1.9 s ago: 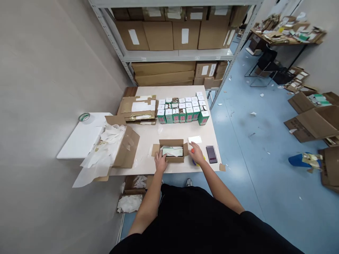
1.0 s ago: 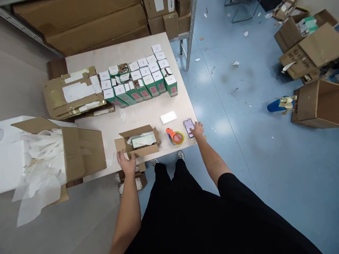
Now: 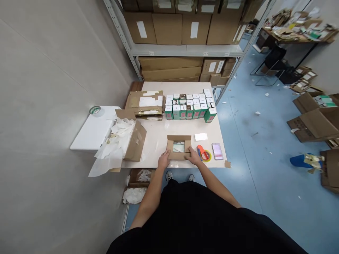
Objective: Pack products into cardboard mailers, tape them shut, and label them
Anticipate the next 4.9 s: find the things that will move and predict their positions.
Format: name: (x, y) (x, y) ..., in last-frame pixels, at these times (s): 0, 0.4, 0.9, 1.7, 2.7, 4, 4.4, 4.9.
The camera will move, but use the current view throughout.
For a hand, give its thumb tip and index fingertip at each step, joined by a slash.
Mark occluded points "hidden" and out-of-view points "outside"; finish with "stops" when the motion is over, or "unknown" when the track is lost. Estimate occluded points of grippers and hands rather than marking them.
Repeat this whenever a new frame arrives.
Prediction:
orange and blue tape dispenser: (204, 153) (204, 153) (204, 153) (202, 153) (185, 146) (186, 145) (182, 146) (179, 145)
left hand: (169, 160)/(171, 150) (170, 151)/(168, 147) (172, 148)/(176, 140) (175, 156)/(173, 144) (172, 146)/(171, 137) (167, 133)/(169, 134) (160, 143)/(161, 142) (162, 147)/(164, 146)
right hand: (186, 156)/(188, 147) (187, 152)/(190, 146) (187, 150)/(193, 144) (198, 157)/(201, 153) (182, 154)/(182, 149) (184, 147)/(185, 145) (180, 146)/(184, 146) (176, 145)/(183, 145)

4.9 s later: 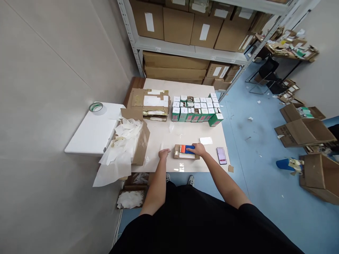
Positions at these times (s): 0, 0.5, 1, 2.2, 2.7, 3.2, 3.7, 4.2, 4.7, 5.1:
small cardboard mailer box: (186, 152) (187, 153) (188, 153) (182, 151) (179, 153) (201, 154) (200, 152) (187, 152) (187, 153) (193, 152)
orange and blue tape dispenser: (188, 149) (187, 150) (189, 150) (194, 149) (178, 149) (206, 151) (220, 156) (190, 150) (185, 150) (207, 151)
right hand: (186, 149)/(192, 150) (185, 149)/(191, 150) (186, 150)/(192, 148) (191, 147)/(198, 148) (176, 148)/(182, 144) (203, 151)/(210, 149) (217, 154)/(223, 156) (188, 149)/(195, 150) (182, 151)/(189, 148) (205, 151)/(211, 152)

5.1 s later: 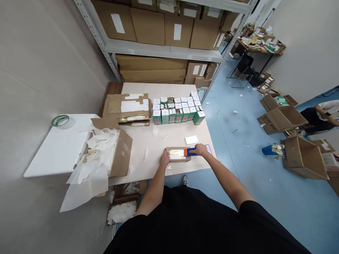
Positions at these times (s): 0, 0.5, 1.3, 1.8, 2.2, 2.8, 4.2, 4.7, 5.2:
small cardboard mailer box: (178, 155) (177, 154) (163, 153) (166, 154) (169, 153) (167, 152) (167, 152) (170, 145) (168, 147)
orange and blue tape dispenser: (191, 152) (201, 153) (166, 149) (165, 150) (184, 149) (187, 151) (198, 156) stops
left hand: (168, 150)/(166, 149) (167, 150)/(165, 148) (154, 146)/(154, 145) (156, 149)/(155, 147) (161, 149)/(159, 146) (161, 149)/(160, 146) (160, 149)/(159, 147) (165, 152)/(161, 143) (168, 148)/(166, 142)
right hand: (189, 152)/(196, 151) (200, 153)/(206, 153) (164, 150)/(172, 147) (163, 151)/(169, 146) (183, 149)/(189, 147) (186, 151)/(192, 150) (177, 151)/(176, 148) (177, 149)/(178, 145) (181, 146)/(183, 140)

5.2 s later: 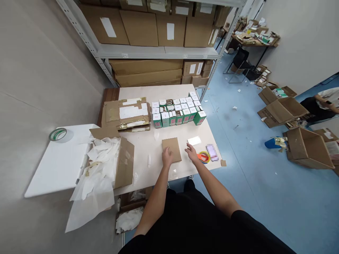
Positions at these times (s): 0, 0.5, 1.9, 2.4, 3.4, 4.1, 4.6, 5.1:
white shipping label: (194, 140) (194, 139) (189, 139) (189, 140) (180, 142) (158, 145) (153, 149) (158, 148)
left hand: (172, 152)/(169, 146) (190, 141)/(189, 139) (182, 135)/(182, 136) (184, 138)/(182, 140) (187, 148)/(182, 146) (161, 150)/(160, 148) (155, 154)/(155, 151) (160, 154)/(159, 151)
right hand: (185, 149)/(186, 143) (199, 145)/(197, 141) (196, 138)/(194, 138) (196, 137)/(195, 137) (185, 141)/(186, 142) (169, 153)/(170, 153) (164, 156)/(165, 157) (169, 156)/(170, 157)

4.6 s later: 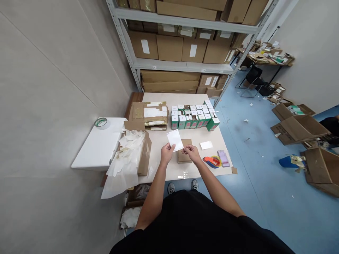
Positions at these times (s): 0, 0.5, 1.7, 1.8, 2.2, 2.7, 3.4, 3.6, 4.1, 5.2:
white shipping label: (175, 140) (179, 140) (197, 144) (198, 144) (200, 145) (199, 148) (187, 149) (174, 149) (159, 178) outside
translucent label backing sheet: hidden hidden hidden hidden hidden hidden hidden (186, 145) (188, 153) (119, 220)
left hand: (176, 145)/(175, 143) (181, 145)/(179, 144) (200, 145)/(199, 143) (201, 145)/(200, 143) (202, 146)/(201, 145) (202, 149)/(200, 145) (188, 150)/(188, 148) (172, 150)/(174, 153) (157, 185)/(156, 183) outside
right hand: (184, 148)/(184, 149) (188, 148)/(188, 149) (201, 144)/(199, 145) (202, 143)/(200, 145) (203, 145)/(202, 147) (202, 147)/(201, 149) (187, 149)/(188, 149) (188, 147)/(190, 148) (187, 156)/(188, 156) (126, 211)/(125, 209)

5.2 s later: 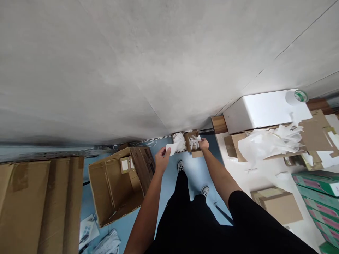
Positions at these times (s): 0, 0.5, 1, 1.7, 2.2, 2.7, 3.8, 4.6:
small cardboard mailer box: (278, 205) (278, 205) (278, 205) (278, 205) (278, 205) (278, 200) (283, 191) (330, 225)
white shipping label: (171, 149) (193, 140) (310, 210) outside (288, 206) (279, 202) hidden hidden
left hand: (170, 148)/(171, 149) (192, 142)/(191, 141) (297, 214)/(299, 209) (334, 246)/(323, 235) (277, 200)/(278, 201) (274, 201)/(272, 196) (274, 193)/(279, 179) (315, 232)/(314, 200)
right hand: (199, 142)/(200, 141) (208, 148)/(207, 151) (327, 230)/(303, 220) outside/(328, 252) (282, 213)/(286, 219) (274, 207)/(278, 214) (282, 200)/(280, 197) (328, 244)/(329, 232)

